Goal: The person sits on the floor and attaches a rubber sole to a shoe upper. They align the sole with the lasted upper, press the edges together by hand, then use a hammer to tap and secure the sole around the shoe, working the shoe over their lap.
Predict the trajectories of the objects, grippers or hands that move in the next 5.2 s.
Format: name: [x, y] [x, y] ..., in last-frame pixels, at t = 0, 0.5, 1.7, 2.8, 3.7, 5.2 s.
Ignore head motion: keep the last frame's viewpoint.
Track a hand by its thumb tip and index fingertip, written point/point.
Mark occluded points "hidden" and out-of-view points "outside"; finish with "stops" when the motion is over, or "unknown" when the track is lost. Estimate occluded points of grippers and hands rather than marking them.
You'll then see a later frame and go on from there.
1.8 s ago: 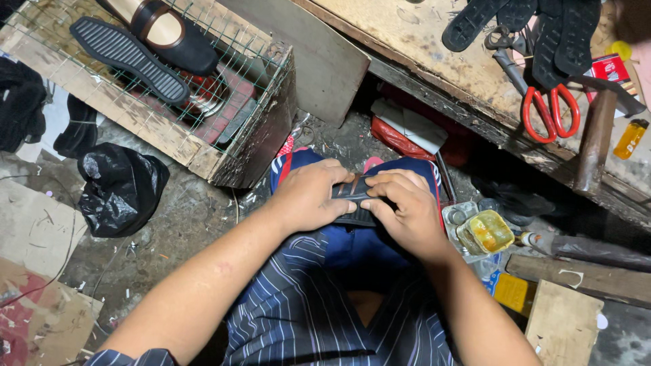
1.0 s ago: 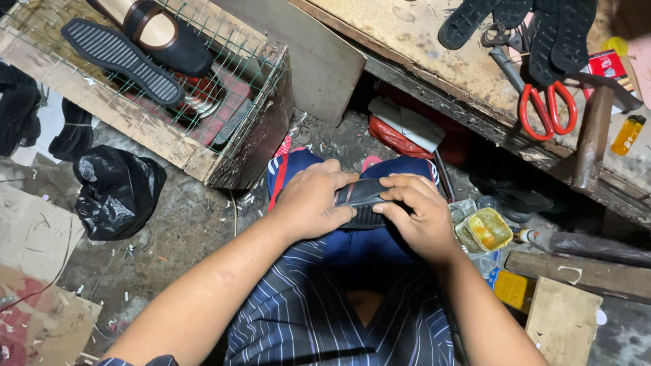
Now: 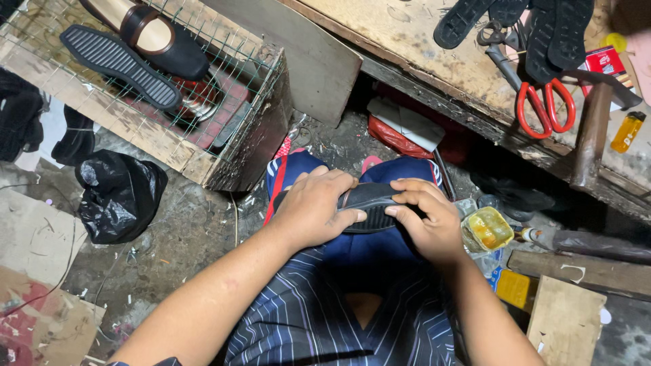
black strap shoe with ribbed rubber sole: [354, 205] [353, 210] [350, 212] [354, 218] [351, 222] [349, 206]
left hand: [361, 220]/[354, 189] [359, 225]/[355, 194] [394, 237]/[388, 196] [382, 243]/[372, 199] [380, 246]/[368, 204] [313, 224]/[312, 190]
right hand: [392, 211]/[397, 200] [389, 216]/[404, 191] [398, 223]/[412, 204] [397, 236]/[415, 216] [397, 237]/[408, 228] [321, 227]/[327, 197]

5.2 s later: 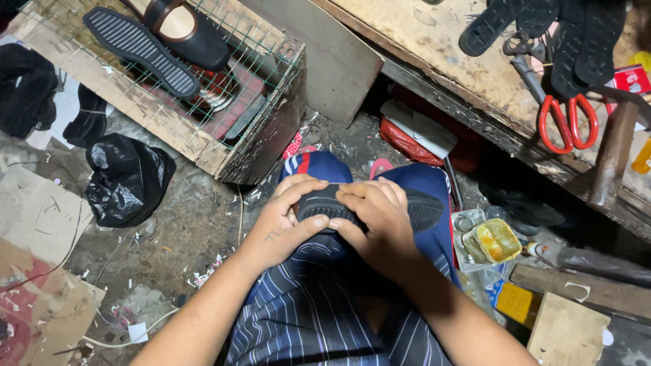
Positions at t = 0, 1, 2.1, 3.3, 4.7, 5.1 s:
black strap shoe with ribbed rubber sole: [361, 207] [356, 207] [365, 200] [372, 191] [350, 220] [348, 221]
cobbler's hammer with wooden handle: [616, 142] [616, 142] [616, 137] [403, 233] [423, 224] [400, 197]
left hand: [323, 222]/[324, 189] [318, 211]/[318, 188] [318, 194]/[320, 176] [331, 176]/[331, 167] [332, 190]/[339, 164] [339, 195]/[343, 169]
right hand: [331, 226]/[340, 197] [338, 223]/[344, 193] [574, 164]/[636, 147] [403, 258]/[418, 248] [403, 203]/[399, 205] [372, 198]/[379, 202]

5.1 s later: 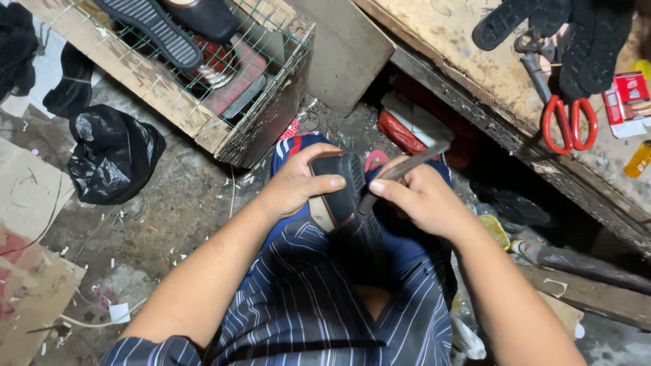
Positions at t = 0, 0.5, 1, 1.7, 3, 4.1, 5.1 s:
black strap shoe with ribbed rubber sole: [346, 208] [343, 200] [347, 203] [351, 211] [321, 196] [318, 160] [322, 182]
cobbler's hammer with wooden handle: [405, 185] [414, 185] [422, 182] [416, 175] [400, 227] [382, 199] [418, 241]
left hand: [339, 181]/[344, 155] [339, 171]/[343, 155] [346, 176]/[346, 162] [353, 184]/[346, 154] [305, 191]/[325, 195] [321, 184]/[297, 151] [299, 200]/[315, 173]
right hand: [373, 186]/[379, 190] [391, 168]/[388, 178] [398, 156]/[396, 169] [403, 133]/[398, 146] [369, 243]/[374, 217] [363, 180]/[368, 186] [419, 252]/[427, 218]

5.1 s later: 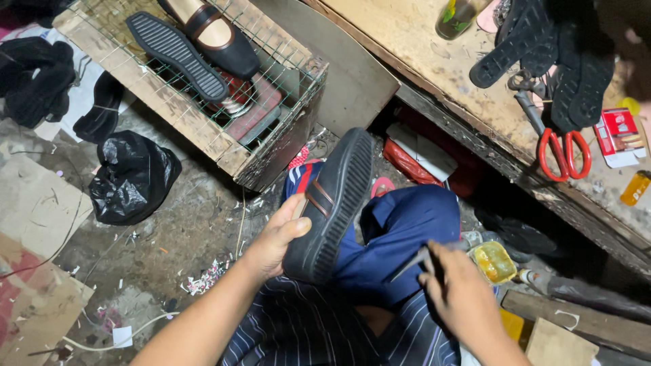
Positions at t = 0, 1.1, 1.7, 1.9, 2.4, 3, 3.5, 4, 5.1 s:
black strap shoe with ribbed rubber sole: [329, 206] [324, 220] [328, 228] [329, 221] [330, 221] [333, 216] [346, 174] [360, 217] [378, 217]
cobbler's hammer with wooden handle: [422, 266] [436, 290] [394, 227] [390, 217] [390, 216] [379, 171] [403, 201] [418, 238] hidden
left hand: [307, 222]/[322, 197] [326, 193]/[329, 158] [336, 202]/[331, 161] [335, 195]/[321, 154] [333, 201]/[308, 152] [337, 208]/[310, 154] [354, 217]/[333, 119] [361, 242]/[351, 173] [357, 220]/[361, 175]
right hand: [423, 277]/[431, 244] [437, 299]/[452, 271] [373, 227]/[377, 226] [364, 217]/[370, 216] [368, 209]/[378, 200] [350, 156]/[357, 163] [415, 164]/[403, 175] [419, 227]/[434, 209] [385, 250]/[417, 201]

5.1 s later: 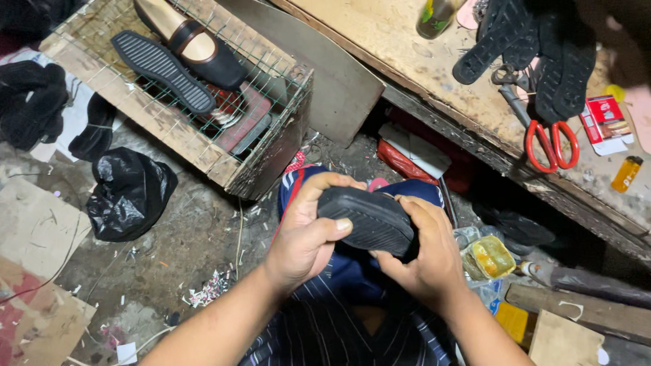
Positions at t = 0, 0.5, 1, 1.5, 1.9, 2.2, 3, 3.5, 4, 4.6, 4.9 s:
black strap shoe with ribbed rubber sole: [366, 220] [363, 219] [361, 232] [344, 217] [339, 211] [344, 210] [342, 216] [350, 212] [350, 214] [347, 222] [349, 220]
left hand: [344, 224]/[346, 178] [361, 232]/[363, 196] [360, 235]/[359, 213] [318, 209]/[315, 196] [319, 215]/[331, 195] [330, 214]/[336, 193] [331, 211]/[325, 201] [338, 213]/[347, 196] [347, 209]/[345, 201] [344, 221]/[340, 204] [348, 219]/[339, 210]
right hand: [378, 252]/[405, 201] [371, 238]/[386, 214] [369, 236]/[378, 222] [342, 225]/[350, 196] [344, 221]/[356, 199] [344, 216]/[357, 208] [348, 226]/[357, 205] [350, 220]/[360, 199] [354, 213]/[361, 207] [354, 223]/[364, 216] [352, 225]/[365, 211]

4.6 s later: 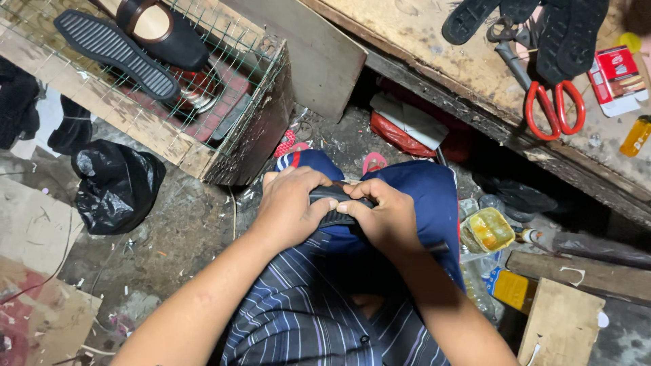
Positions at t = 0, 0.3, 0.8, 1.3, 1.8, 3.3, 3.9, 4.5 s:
black strap shoe with ribbed rubber sole: [336, 204] [338, 202] [342, 203] [340, 201] [340, 202] [343, 185] [318, 206] [316, 204]
cobbler's hammer with wooden handle: [436, 249] [436, 249] [436, 249] [436, 249] [436, 249] [378, 205] [390, 218] [366, 214]
left hand: [332, 203]/[327, 186] [336, 201]/[326, 192] [335, 201]/[326, 191] [333, 200]/[323, 189] [331, 204]/[321, 193] [328, 219]/[315, 211] [288, 120]/[302, 138] [279, 126]/[295, 147]
right hand: [343, 204]/[354, 197] [341, 207]/[355, 191] [354, 216]/[368, 204] [351, 213]/[359, 199] [352, 207]/[362, 187] [357, 208]/[348, 170] [367, 221]/[368, 207] [331, 219]/[340, 219]

